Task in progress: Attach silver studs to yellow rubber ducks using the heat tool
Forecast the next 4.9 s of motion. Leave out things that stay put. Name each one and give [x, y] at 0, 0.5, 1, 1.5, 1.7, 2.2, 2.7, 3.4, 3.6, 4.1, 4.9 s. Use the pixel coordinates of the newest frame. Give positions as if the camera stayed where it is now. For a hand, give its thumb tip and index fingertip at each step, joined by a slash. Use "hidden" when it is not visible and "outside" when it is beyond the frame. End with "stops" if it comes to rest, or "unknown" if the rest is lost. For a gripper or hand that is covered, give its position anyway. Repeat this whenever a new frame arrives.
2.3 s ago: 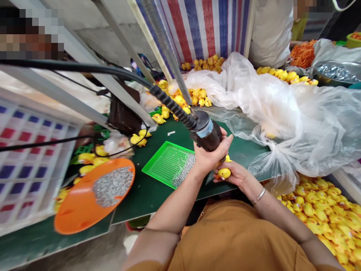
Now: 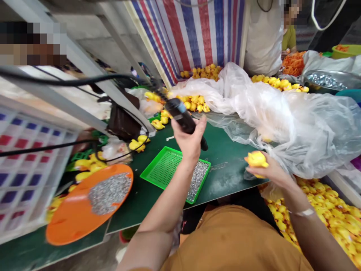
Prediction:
black corded hand tool: [185, 120] [197, 122] stops
pair of yellow toy ducks: hidden hidden hidden [180, 178] [180, 171] [178, 163] [198, 157] [217, 157] [222, 158] [219, 157] [219, 161]
left hand: [206, 119]/[191, 117] [159, 136]/[149, 131] [166, 143]/[161, 139] [186, 152]/[187, 145] [192, 173]/[192, 160] [169, 154]/[179, 148] [188, 157]/[195, 146] [196, 169]/[196, 166] [194, 174]/[195, 176] [209, 159]/[209, 160] [213, 158]/[216, 158]

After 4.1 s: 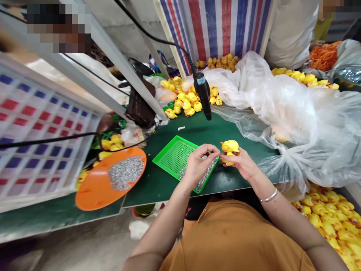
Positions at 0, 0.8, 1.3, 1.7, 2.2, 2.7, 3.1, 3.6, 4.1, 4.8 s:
black corded hand tool: [203, 95] [203, 95] [203, 95] [203, 95] [203, 95] [203, 95] [203, 95] [203, 95] [192, 102] [209, 120]
pair of yellow toy ducks: [230, 151] [229, 156] [229, 159] [229, 155] [231, 154] [232, 153] [234, 152] [233, 154] [237, 160] [236, 157]
left hand: [218, 152]/[218, 154] [222, 152]/[225, 152] [222, 151]/[220, 151] [206, 163]/[207, 165] [212, 153]/[211, 155] [222, 156]/[223, 153] [228, 161]/[229, 162] [229, 163]/[232, 161] [203, 107]/[194, 99] [233, 119]/[224, 114]
right hand: [221, 157]/[221, 147] [218, 164]/[220, 156] [219, 166]/[220, 161] [223, 161]/[221, 153] [225, 161]/[223, 151] [230, 153]/[226, 150] [230, 153]/[228, 149] [230, 156]/[227, 148] [228, 159]/[230, 159] [227, 156]/[229, 156]

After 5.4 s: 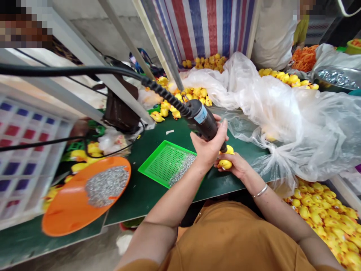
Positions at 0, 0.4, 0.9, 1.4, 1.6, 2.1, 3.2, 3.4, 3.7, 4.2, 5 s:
black corded hand tool: [205, 123] [202, 126] [169, 128] [180, 144] [191, 143] [199, 149] [175, 113] [189, 114] [193, 101] stops
pair of yellow toy ducks: hidden hidden hidden hidden hidden hidden hidden hidden hidden [177, 114] [205, 141]
left hand: [229, 119]/[220, 120] [229, 121]/[218, 124] [207, 117]/[194, 116] [211, 135]/[198, 132] [220, 137]/[209, 134] [225, 142]/[214, 140] [200, 111]/[184, 109] [203, 124]/[193, 114] [190, 122]/[188, 109] [179, 117]/[174, 108] [200, 136]/[203, 145]
right hand: [217, 157]/[217, 156] [217, 158]/[216, 158] [218, 152]/[220, 152] stops

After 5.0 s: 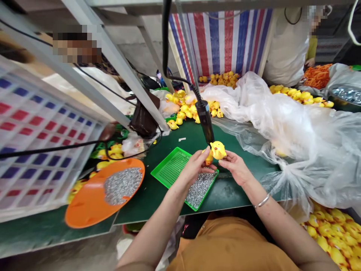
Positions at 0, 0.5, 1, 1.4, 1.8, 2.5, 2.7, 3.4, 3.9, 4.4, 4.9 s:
pair of yellow toy ducks: [215, 152] [231, 161] [236, 165] [234, 165] [231, 164] [230, 168] [229, 168] [232, 167] stops
left hand: [211, 147]/[213, 155] [214, 151]/[216, 173] [206, 175]/[205, 173] [204, 174]/[205, 176] [213, 169]/[214, 169] [226, 169]/[229, 168] [227, 169]/[229, 167] [205, 172]/[207, 173] [215, 171]/[215, 171] [225, 178]/[227, 179] [226, 178]/[230, 178]
right hand: [218, 164]/[219, 152] [226, 165]/[223, 156] [228, 166]/[231, 153] [227, 167]/[228, 157] [224, 174]/[230, 155] [220, 181]/[227, 162] [220, 181]/[226, 163] [224, 179]/[226, 162] [223, 181]/[227, 161] [226, 184]/[228, 161] [225, 187]/[227, 162]

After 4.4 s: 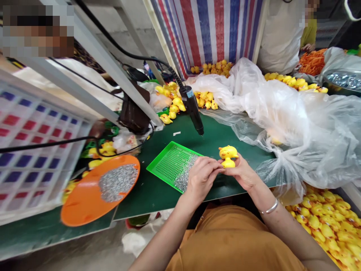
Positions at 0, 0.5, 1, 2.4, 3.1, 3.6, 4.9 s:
black corded hand tool: [192, 108] [192, 108] [192, 108] [204, 138] [200, 141] [192, 138] [202, 132]
pair of yellow toy ducks: [228, 157] [228, 158] [228, 158] [232, 154] [230, 153] [229, 158] [225, 164]
left hand: [220, 167]/[223, 168] [222, 168]/[226, 167] [201, 129]/[192, 119] [231, 134]/[218, 134] [227, 139]/[216, 135] [221, 131]/[209, 127] [228, 131]/[216, 128]
right hand: [221, 174]/[224, 152] [221, 176]/[223, 152] [224, 171]/[223, 153] [224, 153]/[226, 147] [221, 153]/[225, 146] [221, 158]/[224, 152] [218, 162]/[220, 158]

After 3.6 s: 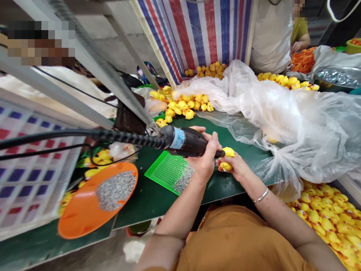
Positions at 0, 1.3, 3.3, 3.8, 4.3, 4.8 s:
black corded hand tool: [188, 142] [199, 135] [191, 114] stops
pair of yellow toy ducks: hidden hidden hidden [165, 126] [218, 170] [224, 173]
left hand: [216, 133]/[204, 130] [223, 133]/[212, 131] unknown
right hand: [219, 159]/[222, 153] [216, 164]/[218, 160] [230, 169]/[229, 169] [230, 169]/[231, 169] [225, 181]/[221, 173] [231, 179]/[227, 172]

